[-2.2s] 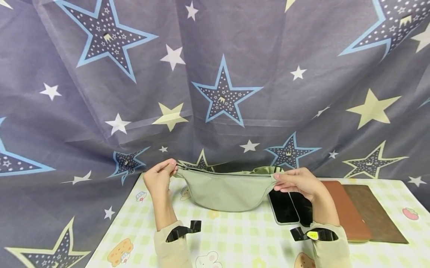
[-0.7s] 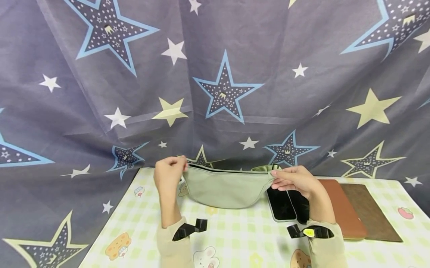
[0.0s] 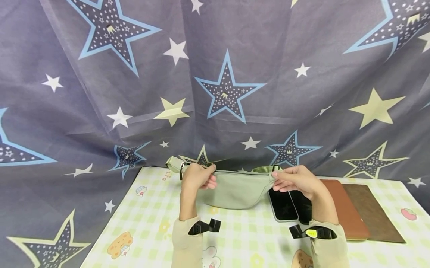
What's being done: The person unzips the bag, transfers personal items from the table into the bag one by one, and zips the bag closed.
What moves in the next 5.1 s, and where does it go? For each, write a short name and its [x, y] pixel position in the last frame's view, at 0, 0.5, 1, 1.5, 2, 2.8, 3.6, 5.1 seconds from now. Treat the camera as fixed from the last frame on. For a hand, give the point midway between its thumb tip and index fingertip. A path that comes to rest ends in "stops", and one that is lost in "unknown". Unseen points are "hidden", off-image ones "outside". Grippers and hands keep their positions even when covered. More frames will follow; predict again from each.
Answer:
light green waist bag: [227, 188] [229, 190] [230, 192] [222, 194] [219, 198] [218, 197] [218, 202] [216, 204]
left hand: [210, 172] [209, 174] [210, 175] [201, 175] [204, 177] [210, 171] [211, 174] [209, 175]
right hand: [267, 176] [266, 181] [265, 187] [266, 183] [253, 174] [216, 173] [212, 177] [213, 179]

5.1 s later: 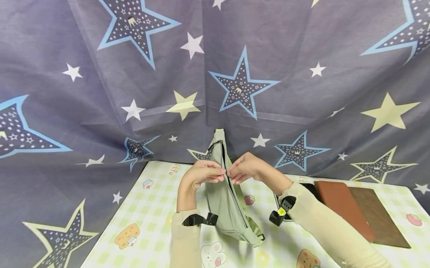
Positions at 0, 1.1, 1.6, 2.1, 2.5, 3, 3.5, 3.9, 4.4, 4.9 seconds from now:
light green waist bag: [225, 199] [222, 193] [223, 196] [234, 204] [238, 206] [233, 206] [227, 204] stops
left hand: [219, 171] [209, 164] [219, 166] [236, 173] [240, 178] [235, 175] [229, 175] stops
right hand: [223, 175] [240, 175] [242, 182] [246, 190] [248, 193] [243, 199] [237, 198] stops

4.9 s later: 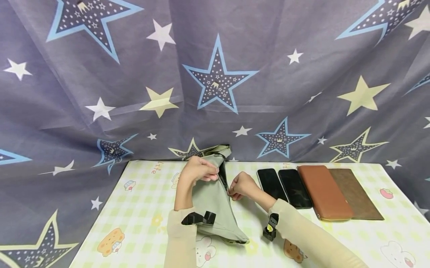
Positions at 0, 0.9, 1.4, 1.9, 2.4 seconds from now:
right hand: [223, 192] [228, 185] [239, 175] [254, 170] [262, 170]

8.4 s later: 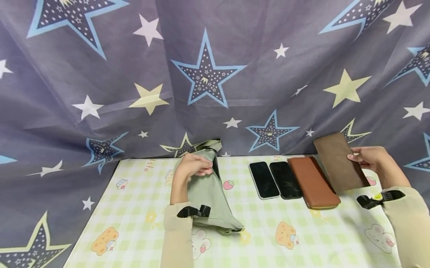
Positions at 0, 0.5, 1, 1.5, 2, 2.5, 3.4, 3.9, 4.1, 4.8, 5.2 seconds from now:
flat dark brown wallet: hidden [316, 146] [290, 137] [271, 140] [253, 151] [245, 165] [243, 176] [237, 180] [236, 182] [232, 183] [230, 181]

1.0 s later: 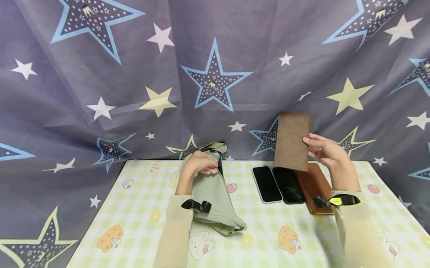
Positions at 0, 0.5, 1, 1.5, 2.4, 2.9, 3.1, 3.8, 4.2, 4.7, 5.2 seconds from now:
flat dark brown wallet: [293, 141] [274, 144] [257, 155] [248, 168] [247, 179] [240, 182] [239, 184] [236, 186] [234, 184] [233, 181] [233, 179]
right hand: [298, 138] [281, 140] [260, 148] [250, 158] [245, 168] [240, 171] [238, 173] [234, 174] [233, 173] stops

